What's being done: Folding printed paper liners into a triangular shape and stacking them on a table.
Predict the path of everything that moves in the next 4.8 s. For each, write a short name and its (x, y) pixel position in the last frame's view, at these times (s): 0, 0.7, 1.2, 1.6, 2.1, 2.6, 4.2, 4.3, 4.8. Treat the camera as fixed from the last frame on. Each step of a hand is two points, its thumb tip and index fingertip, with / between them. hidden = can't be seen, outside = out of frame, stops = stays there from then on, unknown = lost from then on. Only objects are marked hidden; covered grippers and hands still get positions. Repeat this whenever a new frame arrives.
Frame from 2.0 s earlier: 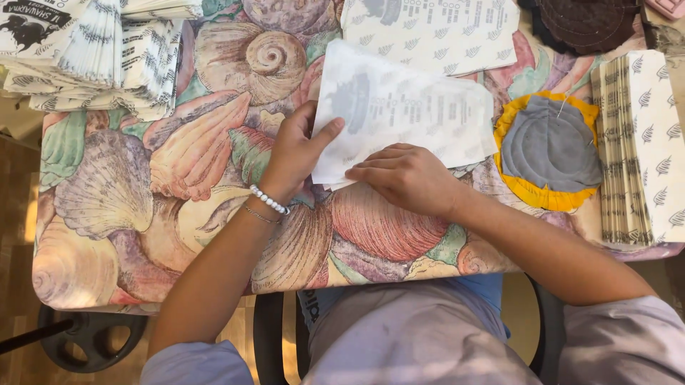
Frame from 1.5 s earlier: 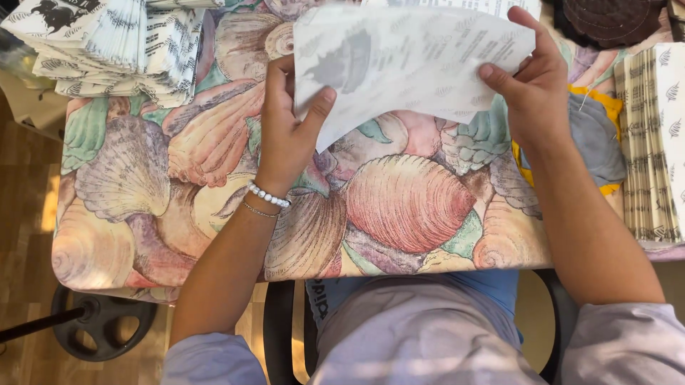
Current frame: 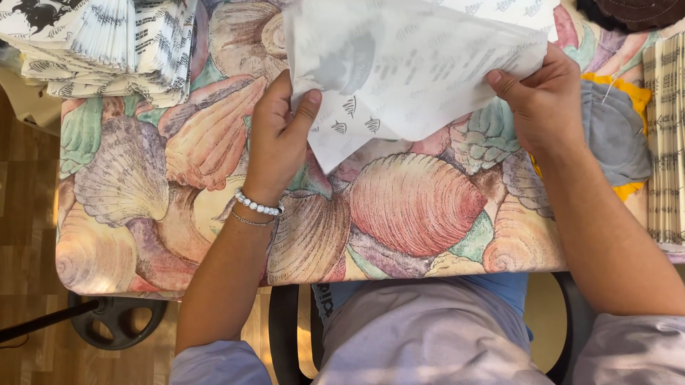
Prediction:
white printed paper liner: (412, 70) (413, 74) (419, 56) (421, 62) (417, 57) (415, 49) (412, 50) (409, 47) (403, 45)
left hand: (317, 92)/(321, 80) (340, 115)/(324, 75) (338, 100)/(333, 79) (324, 93)/(321, 79) (321, 82)/(321, 66) (311, 80)/(312, 67) (327, 88)/(327, 75) (327, 89)/(327, 74) (326, 90)/(328, 80)
right hand: (485, 75)/(496, 50) (489, 79)/(499, 55) (487, 78)/(500, 50) (492, 71)/(519, 24) (482, 72)/(503, 42) (476, 79)/(484, 46) outside outside outside

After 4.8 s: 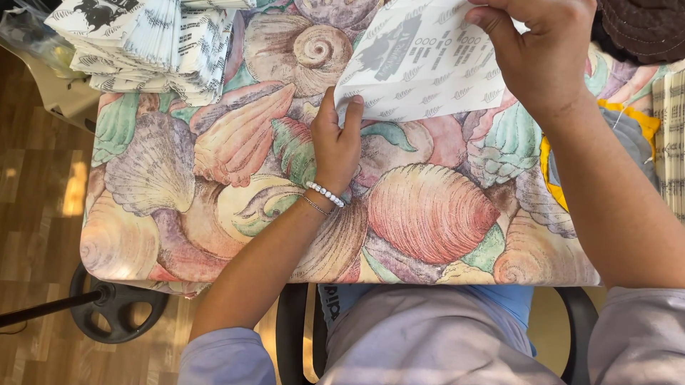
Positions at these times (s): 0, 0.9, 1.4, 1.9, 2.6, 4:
white printed paper liner: (433, 62) (417, 202) (413, 201) (400, 207) (397, 202) (409, 201)
left hand: (357, 99)/(358, 89) (328, 189)/(303, 151) (356, 145)/(355, 148) (340, 150)/(347, 146) (329, 151)/(329, 152) (356, 172)/(380, 141)
right hand: outside/(482, 7) (415, 138)/(410, 140) (403, 146)/(408, 148) (403, 151)/(391, 148) (396, 158)/(372, 150) (459, 161)/(414, 145)

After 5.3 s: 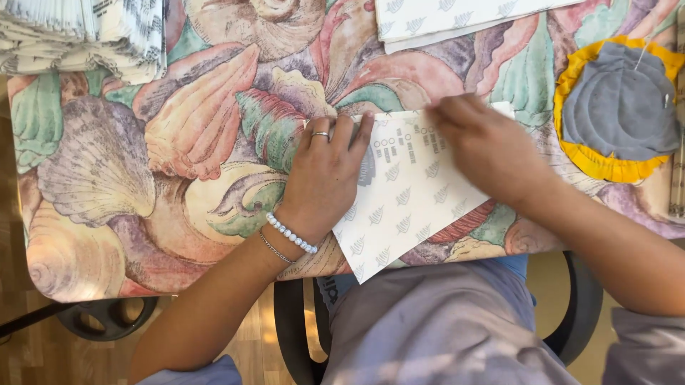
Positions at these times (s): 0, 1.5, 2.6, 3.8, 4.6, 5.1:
white printed paper liner: (407, 182) (412, 185) (463, 46) (436, 158) (473, 163) (467, 155)
left hand: (350, 153)/(371, 116) (355, 149)/(369, 114) (384, 99)/(377, 72) (341, 149)/(352, 141) (364, 221)/(369, 204) (363, 218)/(369, 203)
right hand: (446, 129)/(443, 128) (440, 125)/(433, 125) (510, 113)/(518, 41) (429, 99)/(418, 83) (396, 249)/(391, 225) (412, 208)/(399, 203)

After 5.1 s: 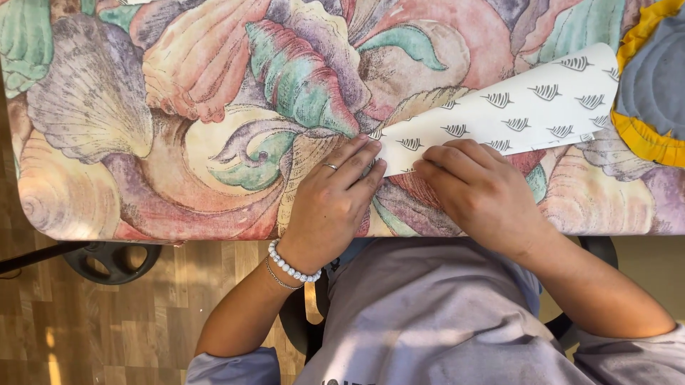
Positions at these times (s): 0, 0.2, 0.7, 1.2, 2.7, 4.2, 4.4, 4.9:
white printed paper liner: (503, 115) (501, 116) (494, 117) (495, 116) (495, 114) (502, 116) (503, 114) (512, 102)
left hand: (376, 179)/(384, 163) (384, 180)/(384, 165) (373, 177)/(381, 168) (369, 174)/(379, 169) (380, 176)/(384, 167) (389, 175)/(425, 166) (392, 172)/(425, 163) (406, 171)/(429, 148)
right hand: (431, 173)/(417, 166) (448, 170)/(431, 162) (515, 157)/(497, 152) (536, 154)/(522, 145) (502, 157)/(492, 151) (548, 153)/(531, 143) (551, 155)/(533, 144) (449, 153)/(442, 109)

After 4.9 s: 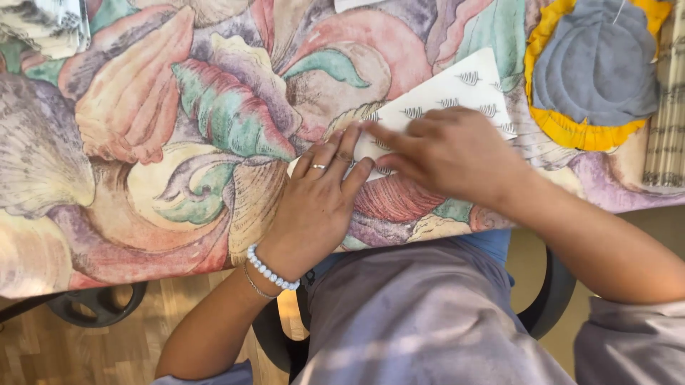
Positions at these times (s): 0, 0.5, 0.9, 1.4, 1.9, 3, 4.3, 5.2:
white printed paper liner: (428, 112) (425, 120) (401, 154) (393, 152) (400, 150) outside stops
left hand: (348, 186)/(366, 161) (344, 183)/(363, 161) (344, 189)/(363, 166) (348, 144)/(344, 120) (351, 148)/(346, 135) outside outside/(355, 2) (321, 42)/(315, 43)
right hand: (386, 164)/(373, 123) (473, 63)/(479, 50) (386, 119)/(388, 86) (369, 128)/(377, 99) (375, 127)/(383, 109) outside outside (351, 130)/(349, 94)

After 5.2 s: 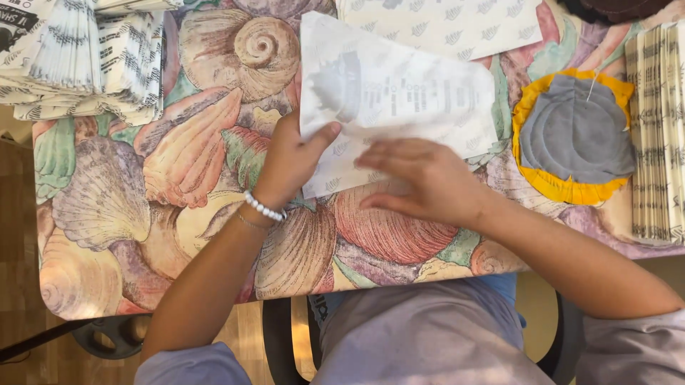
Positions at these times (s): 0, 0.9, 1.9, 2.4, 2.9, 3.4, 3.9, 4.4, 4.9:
white printed paper liner: (394, 105) (366, 107) (354, 98) (390, 86) (370, 92) hidden hidden (332, 232) (347, 213)
left hand: (341, 120)/(337, 118) (299, 106)/(303, 95) (282, 103)/(292, 92) (288, 105)/(296, 94) (277, 113)/(291, 99) (287, 110)/(295, 99) (287, 115)/(294, 119) (307, 150)/(307, 121) (328, 135)/(327, 134)
right hand: (364, 187)/(363, 159) (468, 84)/(520, 8) (470, 79)/(526, 7) (456, 91)/(475, 38) (449, 101)/(455, 64) (452, 54)/outside (407, 22)/(407, 26) (374, 133)/(376, 131) (377, 134)/(382, 137)

